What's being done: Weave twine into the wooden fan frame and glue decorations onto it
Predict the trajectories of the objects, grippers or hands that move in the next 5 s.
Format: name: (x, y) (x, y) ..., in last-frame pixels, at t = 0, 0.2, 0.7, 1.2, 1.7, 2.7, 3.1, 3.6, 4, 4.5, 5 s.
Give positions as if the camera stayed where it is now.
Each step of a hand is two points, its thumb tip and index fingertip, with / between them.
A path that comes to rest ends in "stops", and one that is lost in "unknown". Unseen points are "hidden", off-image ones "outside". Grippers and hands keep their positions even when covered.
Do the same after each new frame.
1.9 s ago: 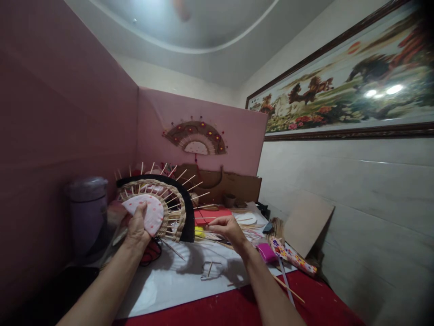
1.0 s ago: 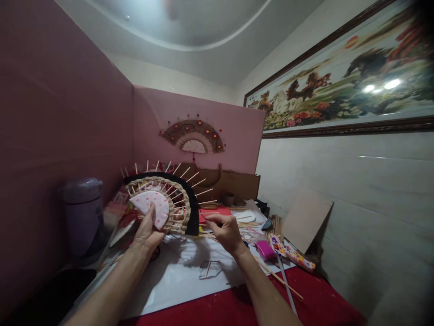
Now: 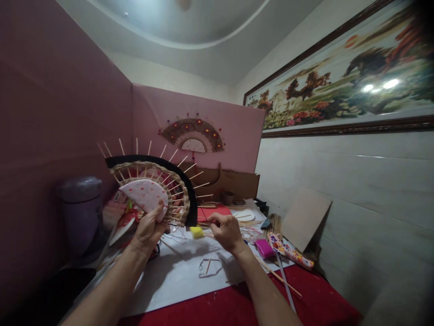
black twine: (205, 217) (207, 216) (214, 217) (197, 241) (208, 234) (200, 239) (193, 240) (201, 241) (203, 240) (205, 242) (209, 234)
right hand: (213, 223)/(206, 224) (213, 221)/(208, 223) (215, 220)/(215, 221) (200, 244)/(201, 241) (215, 236)/(216, 238) (202, 246)/(204, 247) (195, 248)/(195, 249) (202, 224)/(207, 228) (208, 223)/(212, 224) (217, 227)/(218, 225) (216, 224)/(220, 226)

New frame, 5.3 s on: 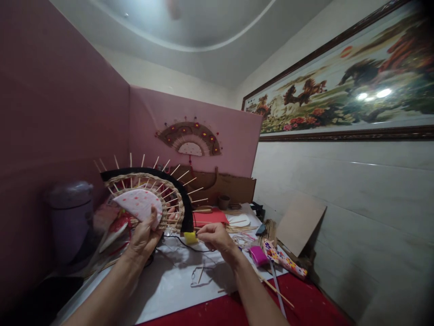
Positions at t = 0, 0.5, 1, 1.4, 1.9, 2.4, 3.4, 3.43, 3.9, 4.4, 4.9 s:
wooden fan frame with pink center: (147, 197) (149, 196) (150, 196) (146, 195) (147, 196) (145, 195) (149, 196) (150, 195) (163, 199) (171, 211) (172, 214)
black twine: (197, 246) (197, 249) (198, 229) (202, 227) (203, 227) (205, 227) (206, 225) (206, 225) (203, 234) (203, 233) (205, 231)
left hand: (158, 209)/(159, 201) (162, 212)/(164, 203) (161, 212)/(164, 204) (159, 210)/(162, 201) (158, 211)/(161, 202) (157, 210)/(160, 201) (161, 211)/(164, 203) (161, 211)/(164, 203) (170, 216)/(171, 209) (171, 215)/(178, 217) (191, 232)/(200, 232)
right hand: (197, 237)/(197, 238) (202, 234)/(199, 232) (204, 226)/(203, 227) (208, 221)/(208, 223) (208, 220)/(209, 223) (212, 221)/(211, 225) (213, 219)/(211, 224) (214, 219)/(211, 224) (206, 222)/(206, 226) (203, 222)/(205, 226) (206, 221)/(206, 225)

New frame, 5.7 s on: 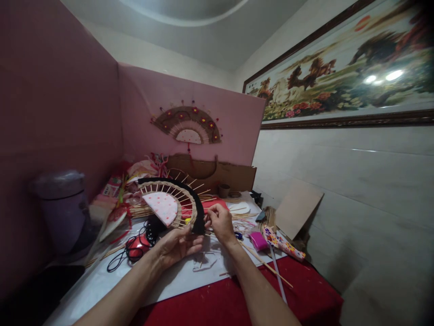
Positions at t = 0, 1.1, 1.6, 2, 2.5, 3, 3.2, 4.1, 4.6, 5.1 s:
left hand: (194, 226)/(200, 228) (195, 227)/(199, 220) (196, 226)/(201, 221) (195, 224)/(199, 215) (194, 226)/(196, 216) (194, 226)/(195, 217) (194, 226)/(195, 217) (193, 226)/(194, 216) (196, 229)/(198, 219) (198, 230)/(203, 220)
right hand: (208, 209)/(208, 213) (206, 211)/(206, 214) (206, 210)/(207, 213) (204, 210)/(206, 214) (207, 212)/(208, 217) (210, 213)/(211, 216) (211, 213)/(211, 216) (219, 207)/(221, 212) (216, 205)/(217, 211) (209, 205)/(213, 210)

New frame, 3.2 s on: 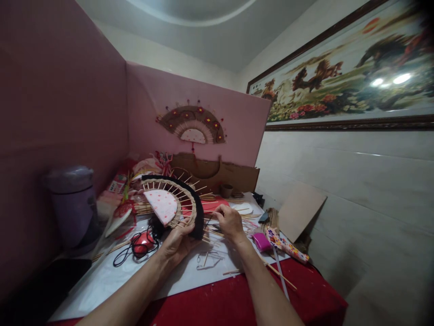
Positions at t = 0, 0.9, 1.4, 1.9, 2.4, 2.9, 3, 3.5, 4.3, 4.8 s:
wooden fan frame with pink center: (173, 203) (175, 201) (180, 201) (182, 204) (182, 204) (182, 200) (183, 197) (189, 195) (180, 183) (185, 193)
black twine: (210, 216) (217, 214) (216, 215) (215, 214) (214, 214) (216, 211) (217, 209) (226, 210) (218, 206) (224, 205)
left hand: (198, 224)/(199, 215) (197, 224)/(198, 214) (200, 227)/(202, 217) (203, 228)/(207, 219) (201, 229)/(207, 219) (202, 230)/(203, 220) (202, 229)/(203, 218) (199, 226)/(204, 214) (187, 218)/(193, 205) (183, 220)/(193, 210)
right hand: (215, 212)/(215, 215) (223, 206)/(225, 211) (220, 204)/(221, 210) (213, 204)/(217, 209) (214, 205)/(216, 211) (219, 201)/(222, 205) (222, 201)/(223, 202) (230, 200)/(233, 202) (225, 201)/(226, 206) (232, 198)/(234, 204)

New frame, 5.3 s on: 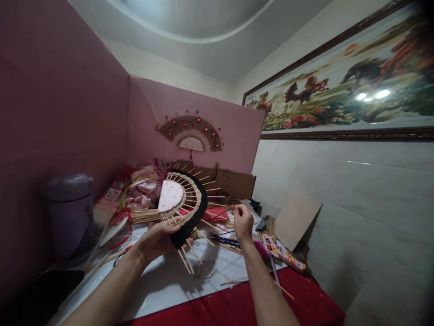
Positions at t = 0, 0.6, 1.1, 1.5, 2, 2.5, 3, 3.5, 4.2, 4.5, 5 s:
wooden fan frame with pink center: (183, 199) (187, 200) (191, 208) (191, 213) (194, 217) (194, 218) (193, 218) (192, 205) (181, 196) (176, 198) (176, 200)
black twine: (224, 211) (225, 216) (222, 217) (220, 218) (218, 219) (216, 222) (216, 221) (214, 221) (209, 213) (210, 210) (217, 207)
left hand: (182, 229)/(191, 216) (180, 233)/(191, 224) (185, 239)/(197, 230) (187, 241)/(197, 230) (189, 232)/(192, 233) (187, 224)/(191, 226) (185, 224)/(185, 224) (181, 219)/(180, 211) (172, 213)/(170, 201) (166, 213)/(167, 204) (167, 214)/(168, 204)
right hand: (233, 204)/(233, 211) (232, 203)/(234, 213) (224, 205)/(226, 212) (221, 206)/(224, 213) (217, 210)/(220, 214) (215, 212)/(218, 215) (214, 213)/(217, 215) (215, 210)/(217, 211) (210, 216)/(208, 215) (215, 211)/(215, 214) (228, 206)/(226, 208)

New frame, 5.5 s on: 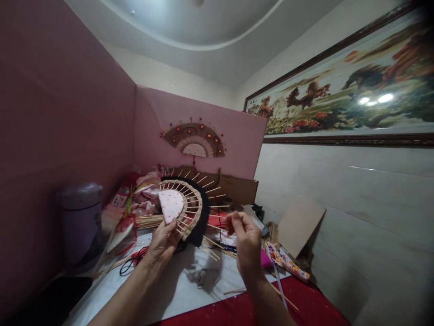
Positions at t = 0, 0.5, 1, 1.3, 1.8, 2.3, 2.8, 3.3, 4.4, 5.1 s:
wooden fan frame with pink center: (183, 205) (195, 203) (194, 202) (192, 202) (195, 206) (197, 205) (202, 204) (207, 206) (209, 206) (211, 203)
black twine: (220, 222) (176, 245) stops
left hand: (180, 221)/(178, 209) (206, 235)/(204, 223) (179, 217)/(179, 207) (176, 215)/(178, 210) (175, 218)/(181, 218) (177, 218)/(182, 219) (180, 215)/(182, 213) (158, 211)/(166, 205) (161, 214)/(168, 218) (172, 216)/(169, 213)
right hand: (232, 216)/(224, 226) (209, 233)/(210, 235) (222, 213)/(218, 216) (221, 210)/(221, 213) (226, 212)/(226, 219) (228, 212)/(224, 216) (219, 217)/(220, 218) (219, 218)/(218, 220) (223, 218)/(219, 218) (227, 215)/(223, 215)

